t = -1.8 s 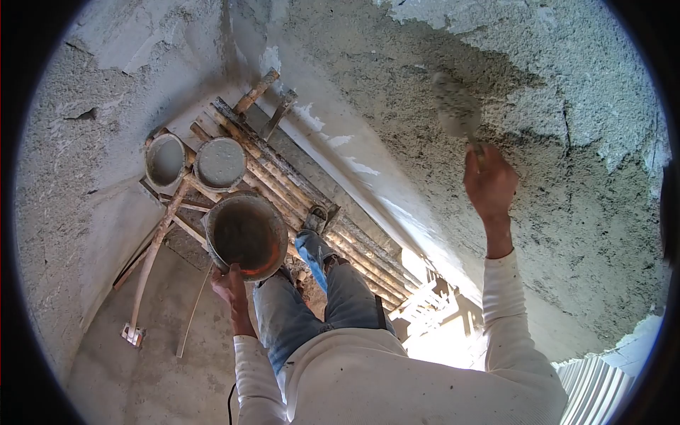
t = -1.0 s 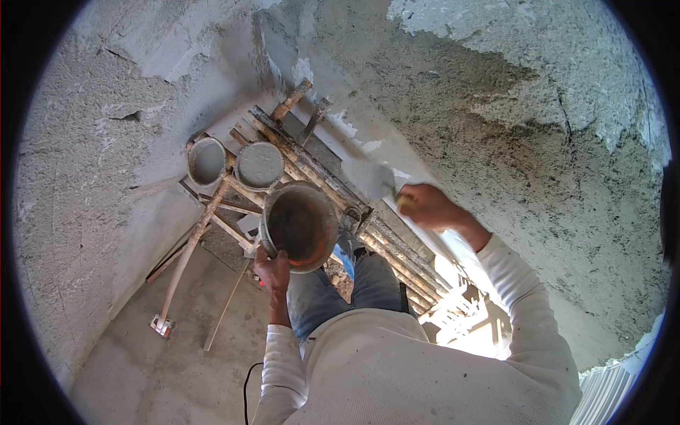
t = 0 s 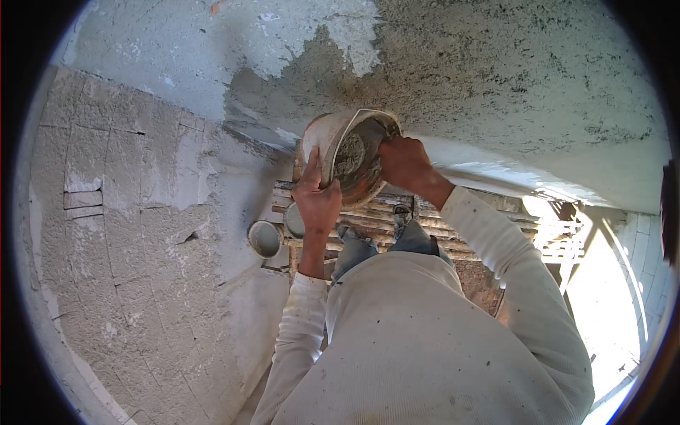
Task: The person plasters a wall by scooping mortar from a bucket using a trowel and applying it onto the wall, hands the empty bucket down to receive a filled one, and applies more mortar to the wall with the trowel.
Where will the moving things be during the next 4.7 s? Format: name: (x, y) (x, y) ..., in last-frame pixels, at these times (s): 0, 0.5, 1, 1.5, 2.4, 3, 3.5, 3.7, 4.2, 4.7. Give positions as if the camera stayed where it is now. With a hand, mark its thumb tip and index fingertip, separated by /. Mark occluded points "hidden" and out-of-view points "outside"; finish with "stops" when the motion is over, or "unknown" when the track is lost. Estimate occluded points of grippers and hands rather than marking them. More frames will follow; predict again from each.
wooden-handled trowel: (367, 154) (366, 182) (344, 201) (415, 104) (357, 158) (352, 148) (355, 124) (366, 135) (332, 170) (311, 229)
mortar-coated orange bucket: (348, 159) (371, 165) (316, 221) (321, 211) (357, 135) (352, 131) (340, 136) (344, 144) (338, 146) (280, 275)
left hand: (331, 184)/(325, 158) (345, 202)/(340, 190) (316, 250)/(313, 245) (315, 239)/(313, 234) (306, 140)/(310, 116) (311, 140)/(311, 117) (309, 148)/(315, 122) (315, 166)/(322, 141) (308, 181)/(305, 173) (274, 301)/(273, 298)
right hand: (388, 161)/(389, 154) (387, 193)/(391, 197) (375, 206)/(388, 198) (441, 113)/(449, 119) (376, 182)/(377, 180) (373, 181)/(378, 162) (376, 139)/(383, 131) (378, 153)/(388, 163) (349, 179)/(359, 193) (350, 229)/(347, 216)

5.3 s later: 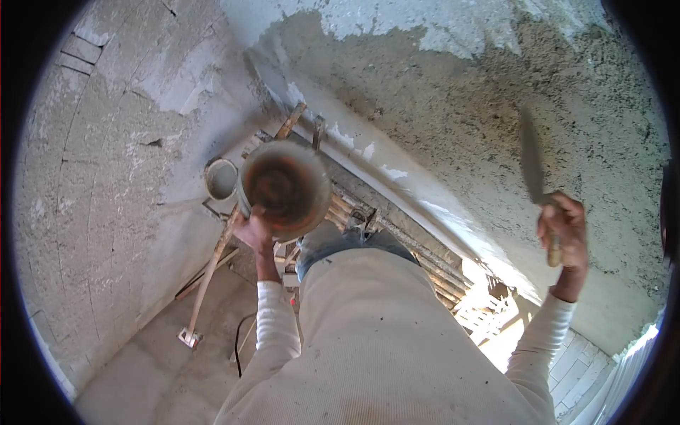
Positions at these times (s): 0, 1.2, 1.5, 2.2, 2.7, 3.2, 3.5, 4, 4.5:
wooden-handled trowel: (535, 181) (469, 102) (387, 97) (398, 82) (346, 161) (345, 169) (389, 111) (348, 203) (346, 168)
mortar-coated orange bucket: (284, 190) (346, 90) (380, 104) (396, 97) (354, 122) (240, 253) (253, 290) (266, 285) (293, 295)
left hand: (258, 206)/(257, 201) (302, 90)/(306, 63) (328, 96)/(336, 69) (348, 83)/(369, 62) (309, 136)/(311, 131) (228, 273)/(226, 273) (243, 308)/(243, 310) (271, 296)/(277, 298) (298, 301)/(303, 301)
right hand: (548, 205)/(537, 203) (451, 173)/(464, 156) (408, 133)/(410, 125) (413, 119)/(416, 117) (364, 177)/(365, 190) (369, 186)/(376, 183) (378, 113)/(384, 121) (355, 206)/(362, 206) (347, 173)/(352, 162)

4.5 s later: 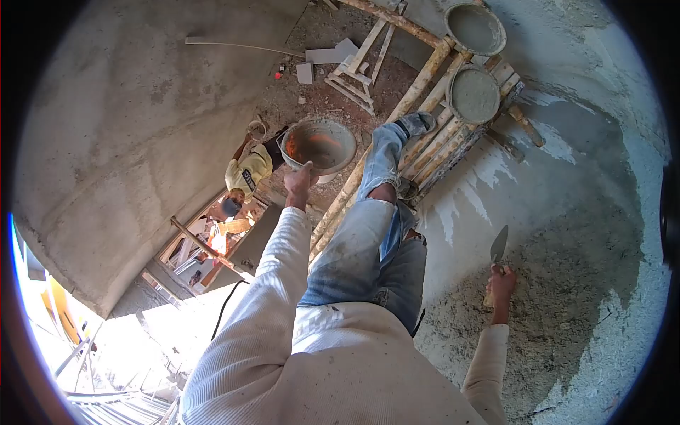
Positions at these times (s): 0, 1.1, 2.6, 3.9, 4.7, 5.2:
wooden-handled trowel: (496, 258) (476, 197) (429, 232) (464, 186) (472, 175) (466, 170)
mortar-coated orange bucket: (318, 149) (319, 135) hidden hidden hidden hidden
mortar-coated orange bucket: (473, 96) (473, 96) (486, 109) (462, 155) stops
left hand: (310, 162)/(310, 164) (307, 145)/(304, 152) (503, 118)/(493, 119) (480, 141)/(472, 139) (381, 161)/(367, 151) (381, 158)/(371, 158)
right hand: (494, 265)/(500, 263) (478, 205)/(481, 210) (417, 241)/(418, 241) (457, 188)/(457, 192) (465, 181)/(466, 184) (460, 179)/(462, 178)

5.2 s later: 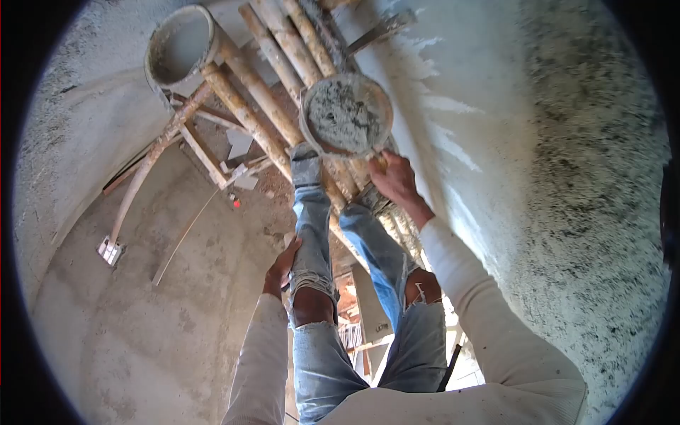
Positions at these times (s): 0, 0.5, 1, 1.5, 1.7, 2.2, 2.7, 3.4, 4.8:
wooden-handled trowel: (363, 140) hidden hidden (396, 160) (363, 130) (379, 132) hidden (390, 141) hidden
left hand: (299, 240)/(302, 238) (298, 336)/(305, 321) (284, 395)/(293, 366) (316, 297)/(271, 276) (307, 283)/(272, 271) (308, 290)/(279, 279) (246, 320)/(236, 303) (299, 294)/(276, 282) unknown
right hand: (368, 162)/(375, 149) (653, 230)/(647, 212) unknown

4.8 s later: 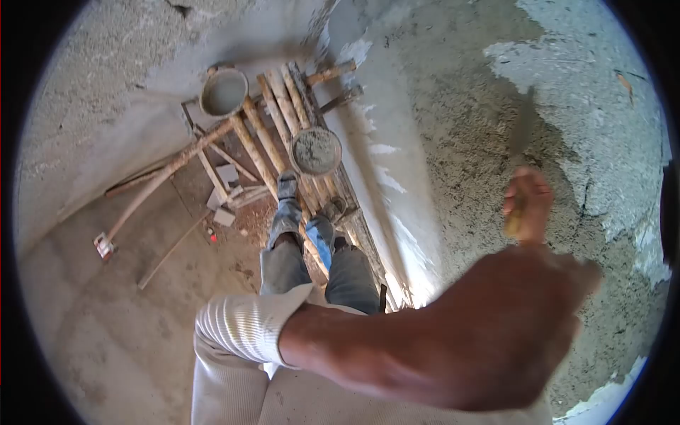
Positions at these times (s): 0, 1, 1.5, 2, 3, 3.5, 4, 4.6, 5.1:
wooden-handled trowel: (521, 154) (321, 164) (367, 160) (579, 164) (389, 246) (342, 227) (358, 209) (324, 151) (317, 161)
left hand: (548, 337)/(568, 285) (288, 248)/(269, 255) (277, 259)/(272, 251) (256, 266)/(256, 267) (385, 261)/(376, 265) (338, 226)/(329, 240) (348, 227)/(347, 234) (293, 233)/(281, 236) (292, 234)/(281, 239)
right hand: (523, 168)/(514, 174) (323, 173)/(328, 170) (398, 188)/(400, 179) (574, 180)/(567, 179) (375, 253)/(366, 244) (335, 275)/(321, 279) (341, 227)/(342, 229) (327, 168)/(331, 166) (320, 172)/(322, 175)

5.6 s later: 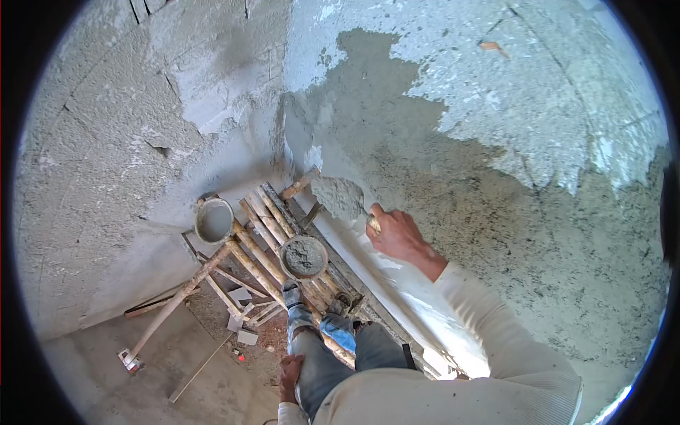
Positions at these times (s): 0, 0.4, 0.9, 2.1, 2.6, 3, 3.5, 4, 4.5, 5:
wooden-handled trowel: (350, 204) (448, 141) (410, 283) (360, 274) (343, 306) (351, 301) (603, 161) (372, 310) (405, 305) (590, 198)
mortar-coated orange bucket: (304, 257) (304, 257) (304, 257) (313, 269) (325, 302) (314, 306) (308, 316) (361, 303) (335, 292) (286, 317)
left hand: (299, 353)/(299, 356) (301, 353)/(295, 354) (301, 332)/(291, 331) (307, 280)/(305, 280) (311, 338)/(309, 330) (309, 334)/(303, 331) (303, 351)/(299, 345) (346, 333)/(343, 322) (322, 324)/(317, 321) (276, 346)/(274, 345)
right hand: (369, 232)/(376, 220) (440, 143)/(437, 152) (416, 292)/(417, 298) (373, 288)/(374, 282) (360, 325)/(363, 319) (380, 323)/(384, 305) (595, 184)/(584, 183) (382, 329)/(385, 320) (427, 328)/(430, 311) (596, 217)/(588, 215)

